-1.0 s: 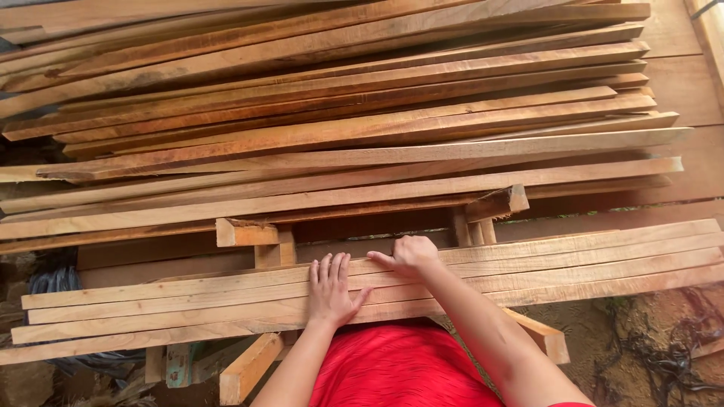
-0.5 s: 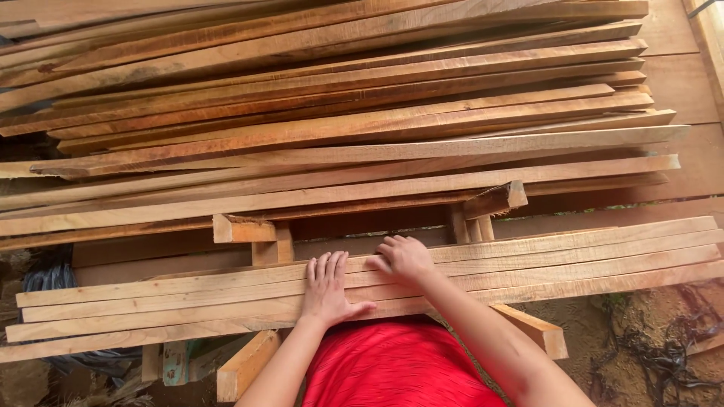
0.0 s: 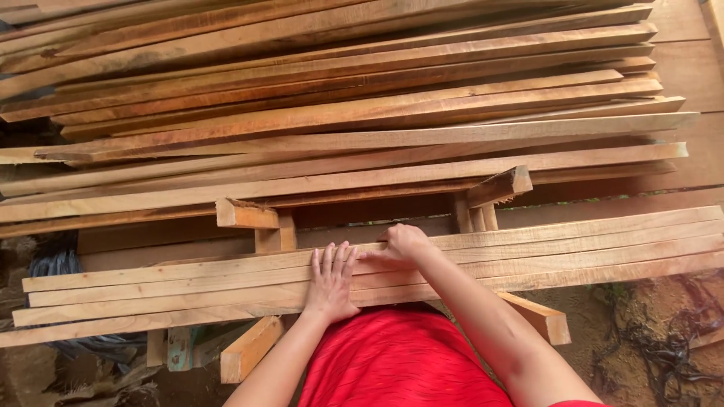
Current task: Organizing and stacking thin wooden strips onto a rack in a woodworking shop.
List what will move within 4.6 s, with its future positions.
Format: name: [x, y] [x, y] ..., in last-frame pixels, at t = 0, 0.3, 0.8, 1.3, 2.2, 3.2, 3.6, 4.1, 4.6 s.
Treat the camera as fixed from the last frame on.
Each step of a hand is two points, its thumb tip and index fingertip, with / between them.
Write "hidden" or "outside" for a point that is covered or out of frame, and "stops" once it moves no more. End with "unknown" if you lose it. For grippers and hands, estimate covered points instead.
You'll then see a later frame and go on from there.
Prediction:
long pale wooden strip: [343, 181] [343, 181] [343, 181] [343, 181] [343, 181] [343, 181] [343, 181] [346, 160] [368, 159]
left hand: [360, 308]/[351, 247] [363, 310]/[353, 248] [363, 312]/[352, 250] [363, 312]/[351, 251] [363, 311]/[352, 249] [367, 244]/[351, 240] [360, 220]/[349, 218] [337, 195]/[316, 157] [317, 179]/[311, 164]
right hand: [363, 258]/[382, 243] [364, 239]/[395, 246] [356, 240]/[389, 251] [360, 254]/[375, 241] [351, 241]/[385, 251] [386, 230]/[404, 234] [396, 207]/[401, 200] [403, 180]/[414, 151] [417, 160]/[423, 155]

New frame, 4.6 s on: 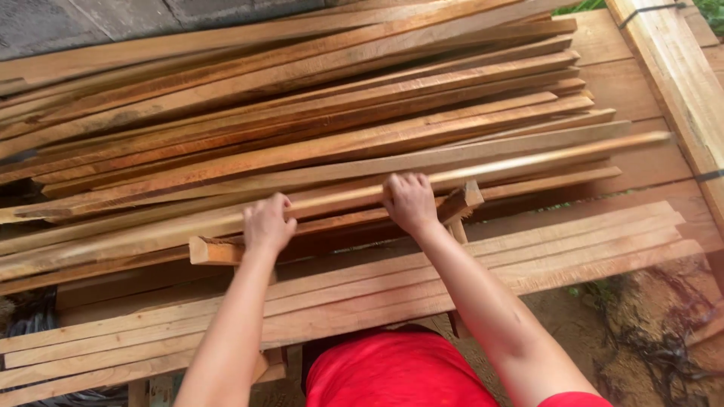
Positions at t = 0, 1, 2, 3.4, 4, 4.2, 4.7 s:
long pale wooden strip: [331, 201] [368, 346] [359, 332] [354, 327] stops
left hand: [292, 219]/[286, 206] [342, 348]/[338, 322] [357, 338]/[347, 310] [351, 330]/[340, 305] stops
right hand: [386, 193]/[391, 188] [411, 336]/[410, 305] [400, 328]/[404, 303] [391, 322]/[398, 297] [396, 319]/[401, 296] [395, 319]/[404, 297] [387, 330]/[391, 299]

